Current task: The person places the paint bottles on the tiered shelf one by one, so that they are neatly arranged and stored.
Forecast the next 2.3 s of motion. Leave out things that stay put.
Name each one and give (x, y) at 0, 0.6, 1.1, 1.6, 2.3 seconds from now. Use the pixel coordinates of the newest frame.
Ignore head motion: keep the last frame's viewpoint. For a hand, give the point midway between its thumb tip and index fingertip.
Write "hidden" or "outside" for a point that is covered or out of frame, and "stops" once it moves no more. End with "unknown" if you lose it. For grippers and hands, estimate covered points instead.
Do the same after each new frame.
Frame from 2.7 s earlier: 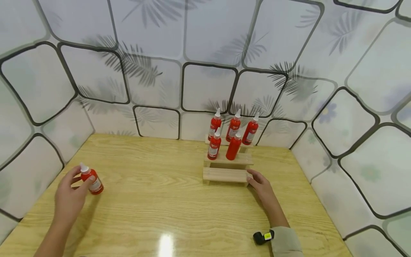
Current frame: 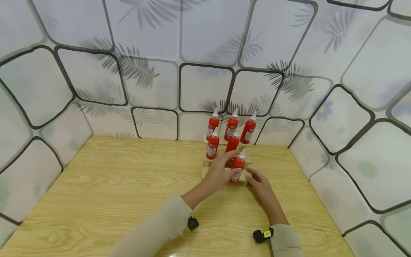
red paint bottle with white nozzle: (238, 168) (252, 156) (252, 150) (253, 147) (252, 146)
left hand: (241, 160) (255, 148) (256, 144) (256, 141) (257, 139)

